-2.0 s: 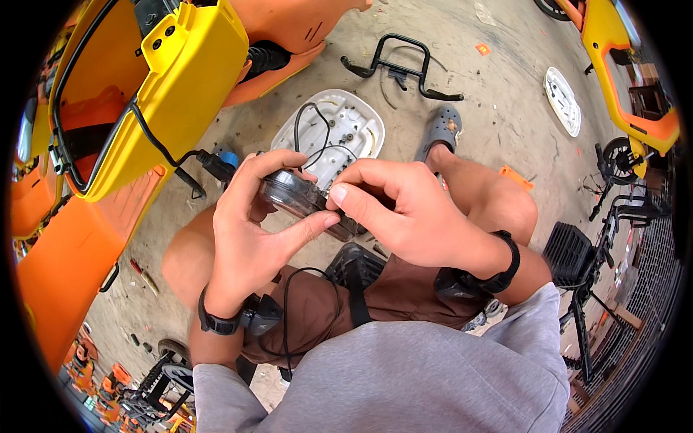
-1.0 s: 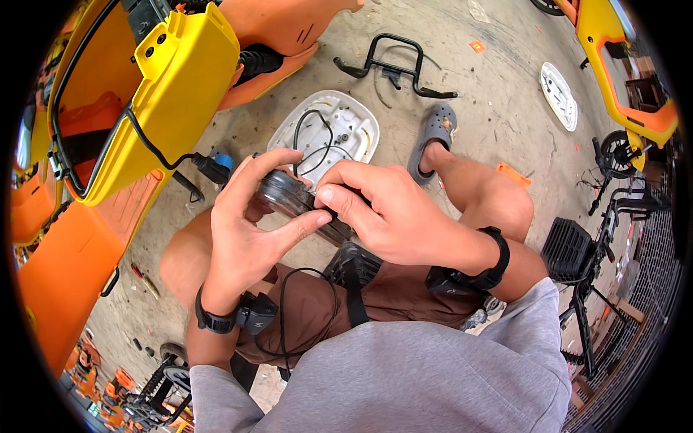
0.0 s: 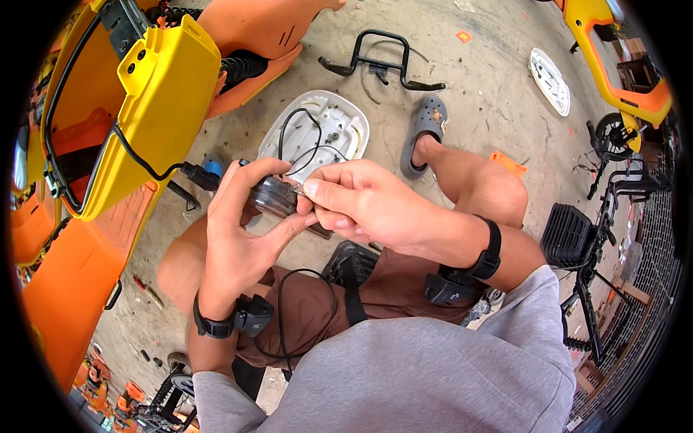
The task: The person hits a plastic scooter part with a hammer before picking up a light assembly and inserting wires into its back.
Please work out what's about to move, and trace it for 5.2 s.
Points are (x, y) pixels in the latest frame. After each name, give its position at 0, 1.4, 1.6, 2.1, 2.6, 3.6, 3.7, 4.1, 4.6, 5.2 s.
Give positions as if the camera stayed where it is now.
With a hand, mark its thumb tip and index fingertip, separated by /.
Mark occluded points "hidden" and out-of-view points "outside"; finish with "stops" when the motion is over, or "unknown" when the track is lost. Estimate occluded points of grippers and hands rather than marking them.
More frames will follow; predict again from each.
scooter light assembly with black cable: (285, 201) (280, 207) (284, 206) (284, 206) (279, 209) (291, 219) (291, 218) (296, 223) (295, 233) (303, 244)
thin metal pick tool: (300, 193) (303, 193) (303, 193) (301, 190) (298, 184) (301, 200) (301, 201) (300, 205) (305, 218) (311, 233)
left hand: (310, 218)/(283, 168) (307, 222)/(280, 183) (307, 215)/(281, 170) (311, 221)/(283, 168) (303, 219)/(268, 164) (310, 227)/(288, 167) (310, 228)/(289, 167) (310, 228)/(291, 174) (309, 241)/(298, 187) (320, 254)/(312, 198)
right hand: (306, 184)/(302, 214) (314, 175)/(307, 213) (314, 196)/(315, 190) (321, 190)/(314, 181) (317, 188)/(310, 177) (317, 202)/(316, 191) (317, 202)/(316, 191) (316, 205)/(312, 197) (315, 217)/(311, 213) (329, 227)/(320, 225)

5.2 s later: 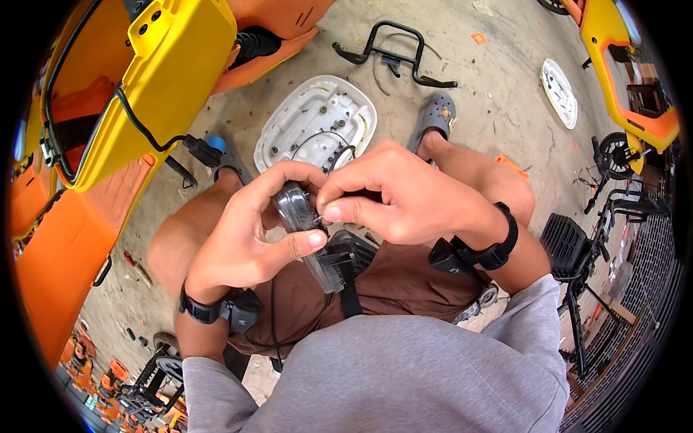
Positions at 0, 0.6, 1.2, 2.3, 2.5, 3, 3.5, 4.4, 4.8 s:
scooter light assembly with black cable: (310, 229) (307, 238) (301, 245) (301, 231) (302, 224) (300, 217) (300, 215) (303, 216) (306, 243)
thin metal pick tool: (319, 219) (324, 228) (324, 227) (331, 205) (337, 199) (342, 195) (344, 195) (352, 195) (358, 201)
left hand: (328, 241)/(323, 181) (321, 252)/(322, 189) (315, 260)/(316, 199) (323, 242)/(307, 188) (325, 236)/(307, 184) (316, 227)/(303, 182) (311, 224)/(302, 178) (315, 228)/(306, 177) (315, 264)/(307, 193)
right hand: (339, 214)/(329, 211) (336, 227)/(325, 222) (333, 215)/(320, 227) (348, 202)/(324, 199) (351, 203)/(325, 194) (322, 213)/(325, 190) (330, 211)/(335, 195) (328, 200)/(335, 188) (318, 225)/(319, 218)

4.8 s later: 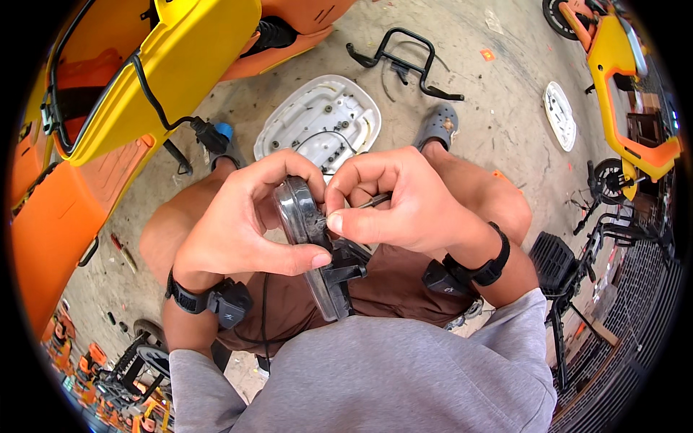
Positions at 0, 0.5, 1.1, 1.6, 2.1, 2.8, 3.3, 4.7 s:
scooter light assembly with black cable: (315, 240) (307, 227) (307, 211) (307, 208) (308, 204) (308, 199) (307, 208) (304, 217)
thin metal pick tool: (372, 202) (362, 197) (351, 192) (348, 196) (359, 188) (363, 179) (359, 196) hidden
left hand: (323, 263)/(321, 190) (329, 246)/(319, 183) (325, 216)/(311, 174) (323, 214)/(312, 170) (324, 213)/(312, 170) (328, 204)/(303, 157) (323, 214)/(306, 164) (318, 226)/(305, 175)
right hand: (330, 223)/(331, 216) (349, 205)/(329, 195) (340, 208)/(342, 188) (333, 203)/(341, 193) (337, 194)/(350, 182) (335, 185)/(342, 176) (335, 205)/(334, 189) (327, 196)/(343, 198)

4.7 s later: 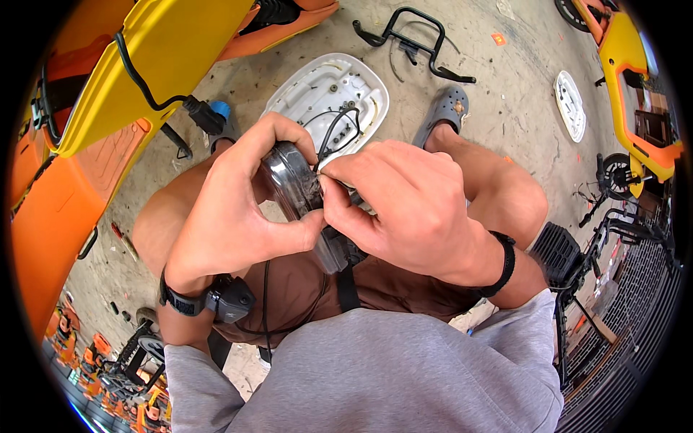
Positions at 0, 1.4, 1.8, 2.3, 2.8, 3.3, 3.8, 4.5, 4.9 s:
scooter light assembly with black cable: (307, 204) (308, 201) (308, 198) (303, 196) (305, 196) (304, 189) (319, 210) (318, 226) (319, 233)
thin metal pick tool: hidden (383, 187) (381, 187) (380, 205) (381, 206) (387, 187) hidden hidden hidden
left hand: (323, 214)/(309, 156) (326, 218)/(318, 164) (323, 210)/(317, 164) (339, 211)/(315, 179) (341, 205)/(314, 175) (335, 209)/(304, 164) (331, 235)/(305, 164) (332, 251)/(311, 184) (331, 262)/(317, 193)
right hand: (334, 181)/(353, 183) (342, 196)/(334, 181) (347, 194)/(351, 181) (337, 199)/(346, 185) (353, 193)/(363, 192) (344, 183)/(353, 173) (344, 185)/(333, 183) (354, 208)/(330, 205) (356, 213)/(336, 214)

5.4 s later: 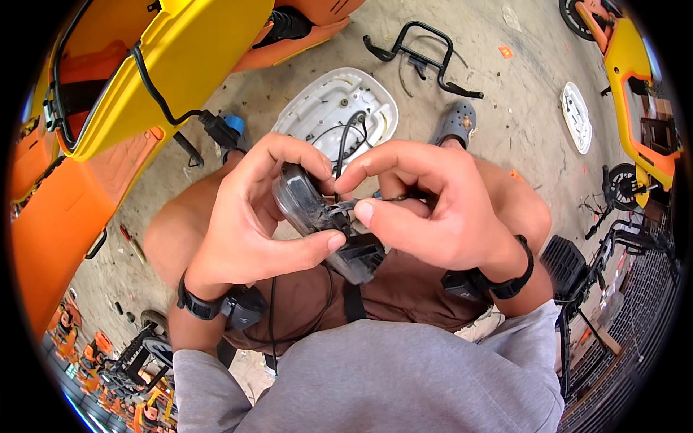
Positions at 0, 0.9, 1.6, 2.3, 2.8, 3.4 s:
scooter light assembly with black cable: (324, 222) (311, 209) (308, 215) (306, 213) (304, 203) (317, 209)
thin metal pick tool: (398, 198) (392, 175) (393, 187) (399, 180) (399, 147) (397, 177)
left hand: (337, 243)/(325, 167) (318, 222)/(301, 160) (318, 232)/(303, 171) (318, 228)/(298, 167) (323, 212)/(301, 152) (334, 223)/(315, 154)
right hand: (366, 213)/(354, 196) (386, 187)/(382, 175) (376, 201)/(373, 191) (372, 208)/(363, 183) (398, 164)/(368, 132) (344, 198)/(347, 173)

